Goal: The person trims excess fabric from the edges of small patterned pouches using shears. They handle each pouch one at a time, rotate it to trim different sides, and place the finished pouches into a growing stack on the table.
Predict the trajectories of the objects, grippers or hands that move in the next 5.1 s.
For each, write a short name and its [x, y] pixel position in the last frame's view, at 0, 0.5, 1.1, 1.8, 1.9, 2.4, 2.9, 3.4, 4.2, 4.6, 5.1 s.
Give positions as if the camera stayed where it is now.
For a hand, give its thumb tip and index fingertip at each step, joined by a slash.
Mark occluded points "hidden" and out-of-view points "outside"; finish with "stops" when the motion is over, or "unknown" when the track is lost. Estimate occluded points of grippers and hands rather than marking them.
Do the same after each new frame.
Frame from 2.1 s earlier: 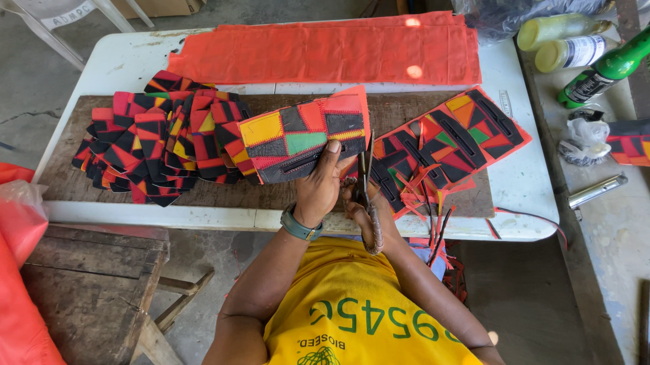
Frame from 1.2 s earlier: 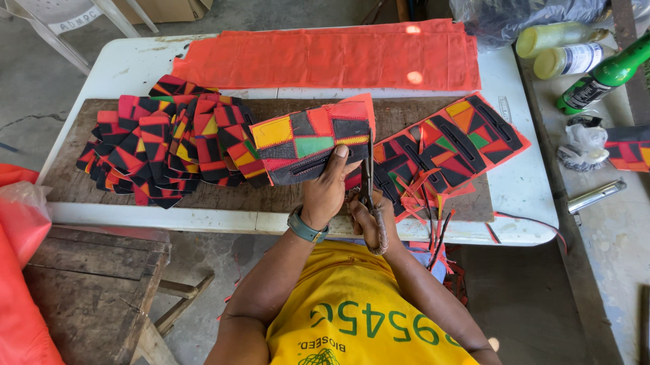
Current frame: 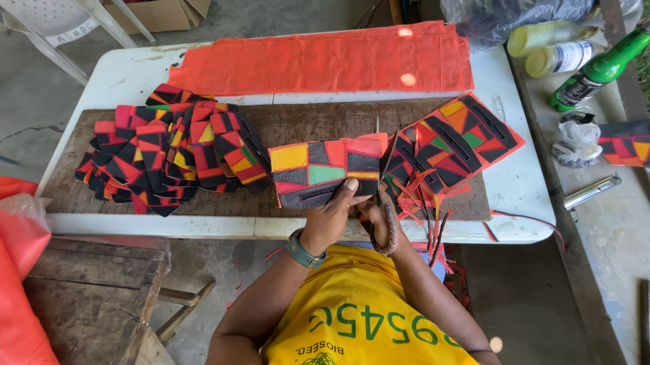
large shears with wrapped handles: [381, 197] [375, 193] [372, 197] [357, 214] [357, 214] [357, 216] [350, 215] [351, 215] [356, 211] [363, 212] [365, 208]
patchwork zipper pouch with yellow and green patches: [326, 170] [321, 165] [312, 152] [303, 145] [301, 145] [300, 145] [297, 156] [302, 164] [316, 181] [328, 200] [332, 210]
left hand: [352, 183]/[360, 176] [343, 180]/[348, 167] [327, 175]/[332, 161] [307, 174]/[317, 155] [307, 177]/[317, 156] [302, 175]/[312, 158] [300, 170]/[306, 151] [306, 178]/[310, 158] [319, 192]/[323, 173] [319, 187]/[320, 165] [325, 196]/[327, 173]
right hand: [364, 203]/[358, 191] [360, 205]/[360, 213] [356, 206]/[360, 222] [341, 228]/[335, 216] [343, 229]/[335, 218] [341, 224]/[343, 229] [335, 227]/[334, 226] [334, 224]/[334, 222] [336, 220]/[335, 226] [337, 222]/[329, 202] [333, 223]/[327, 202]

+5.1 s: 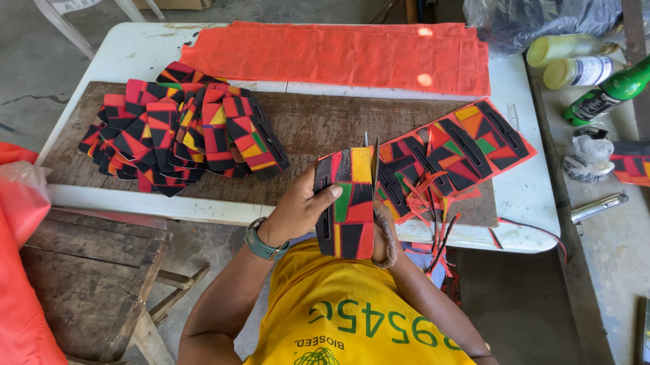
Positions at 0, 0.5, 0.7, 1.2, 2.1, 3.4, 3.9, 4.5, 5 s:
large shears with wrapped handles: [377, 203] [372, 206] [367, 205] [395, 172] [365, 194] [372, 189] [374, 189] [368, 208] [403, 191]
patchwork zipper pouch with yellow and green patches: [345, 202] [337, 208] [332, 205] [324, 215] [306, 152] [318, 163] [323, 161] [306, 150] [357, 184]
left hand: [340, 188]/[343, 164] [334, 190]/[340, 167] [331, 189]/[337, 165] [307, 180]/[337, 158] [342, 156]/[346, 150] [347, 169]/[350, 168] [353, 171]/[352, 164] [337, 164]/[331, 145] [346, 176]/[350, 150]
right hand: [344, 215]/[339, 194] [356, 219]/[343, 205] [357, 221]/[344, 215] [371, 200]/[364, 179] [348, 205]/[346, 195] [356, 203]/[353, 198] [354, 194]/[349, 200] [365, 228]/[360, 239] [388, 210]/[379, 215]

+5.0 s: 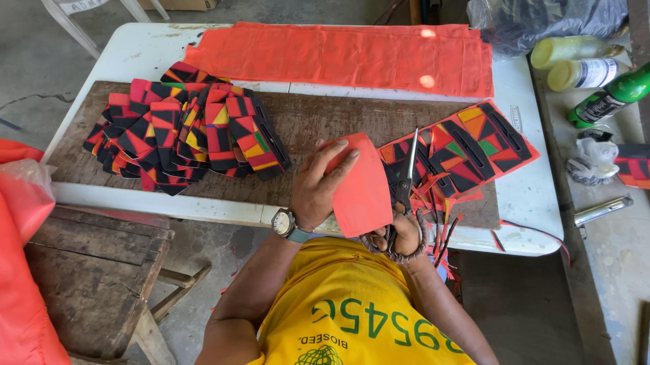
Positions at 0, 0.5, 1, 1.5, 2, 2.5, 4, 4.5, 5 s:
large shears with wrapped handles: [404, 193] [396, 194] [395, 195] [412, 190] [445, 190] [434, 192] [368, 220] stops
patchwork zipper pouch with yellow and green patches: [359, 186] [325, 148] [338, 165] [268, 139] [272, 129] stops
patchwork zipper pouch with orange triangles: hidden hidden hidden [370, 180] [386, 188] [380, 164] [338, 139] stops
strip of patchwork pouch panels on red backing: [456, 157] [456, 157] [456, 157] [456, 157] [455, 158] [450, 148] [392, 129] stops
left hand: [348, 177]/[352, 151] [345, 167]/[345, 151] [349, 188]/[351, 164] [286, 178]/[277, 149] [366, 176]/[357, 164] [369, 174]/[364, 175] [337, 149]/[337, 127] [339, 152]/[336, 135] [338, 154]/[336, 137]
right hand: [390, 212]/[381, 217] [384, 210]/[378, 225] [384, 209]/[376, 224] [401, 201]/[392, 216] [434, 188]/[426, 198] [410, 207]/[402, 210] [355, 234]/[351, 233] [356, 227]/[352, 232] [356, 229]/[351, 237]

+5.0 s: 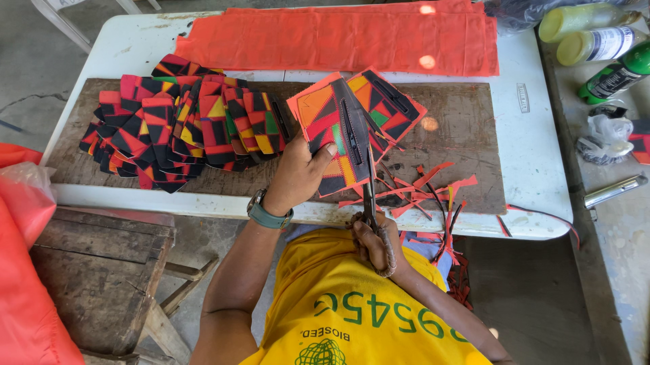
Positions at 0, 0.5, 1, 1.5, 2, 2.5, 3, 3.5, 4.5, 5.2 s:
large shears with wrapped handles: [371, 210] [370, 206] [372, 207] [369, 207] [360, 210] [356, 207] [356, 208] [355, 205] [352, 205] [344, 204]
patchwork zipper pouch with orange triangles: [330, 135] [330, 146] [327, 152] [325, 155] [315, 171] [308, 178] [307, 179] [308, 182] [303, 188] [298, 201]
left hand: [334, 147]/[331, 129] [336, 161]/[335, 143] [334, 166]/[333, 152] [331, 166]/[331, 146] [319, 164]/[322, 151] [311, 170]/[317, 154] [309, 171]/[316, 151] [311, 175]/[317, 157] [306, 180]/[310, 156] [305, 192]/[311, 170]
right hand: [357, 222]/[353, 230] [357, 216]/[351, 219] [358, 217]/[351, 219] [352, 221]/[348, 228] [349, 223]/[353, 237] [342, 217]/[338, 216] [339, 219]/[336, 218] [343, 219]/[339, 225] [337, 221]/[333, 222] [327, 213]/[322, 216]

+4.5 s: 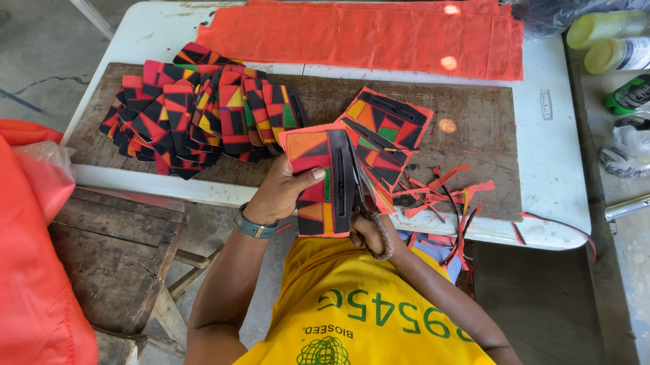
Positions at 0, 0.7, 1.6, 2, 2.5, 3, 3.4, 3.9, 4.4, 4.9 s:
large shears with wrapped handles: [366, 201] [358, 199] [409, 134] [364, 192] [369, 183] [371, 180] [377, 176] [385, 171] stops
patchwork zipper pouch with orange triangles: [321, 180] [317, 193] [326, 145] [301, 124] [305, 126] [309, 125] [322, 139] [329, 143] [330, 145] [328, 149]
left hand: [323, 172]/[328, 149] [321, 184]/[328, 163] [344, 155]/[348, 159] [332, 137]/[327, 118] [338, 140]/[336, 122] [342, 138]/[339, 120] [353, 143]/[355, 146] [355, 155]/[357, 145] [356, 157]/[358, 147] [352, 163]/[354, 155]
right hand: [350, 216]/[346, 217] [341, 208]/[335, 211] [367, 165]/[365, 158] [351, 208]/[341, 196] [352, 191]/[350, 185] [354, 187]/[352, 196] [360, 187]/[356, 184] [366, 187]/[359, 181] [369, 185]/[362, 183] [371, 184]/[369, 190]

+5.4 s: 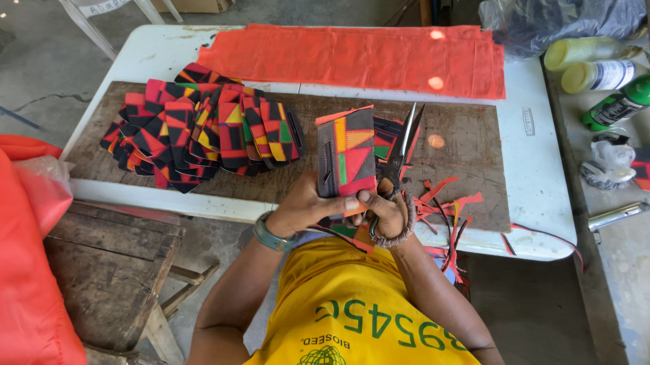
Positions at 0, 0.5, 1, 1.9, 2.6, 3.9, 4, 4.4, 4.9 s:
large shears with wrapped handles: [394, 170] [371, 200] [375, 197] [377, 197] [378, 199] [386, 200] [384, 200] [386, 196] [380, 190]
patchwork zipper pouch with orange triangles: [346, 154] [318, 111] [325, 114] [342, 124] [347, 144] [353, 174] [352, 173] [355, 190] [348, 192]
left hand: [352, 207]/[359, 194] [338, 147]/[340, 129] [345, 151]/[349, 139] [349, 152]/[351, 134] [350, 167]/[352, 151] [354, 164]/[358, 154] [353, 164]/[354, 147] [355, 178]/[357, 160] [348, 181]/[353, 161]
right hand: [364, 192]/[357, 192] [359, 218]/[350, 198] [360, 206]/[356, 203] [360, 207]/[356, 205] [361, 207]/[357, 208] [361, 207]/[354, 209] [360, 206]/[355, 209] [361, 204]/[363, 180] [369, 208]/[358, 187]

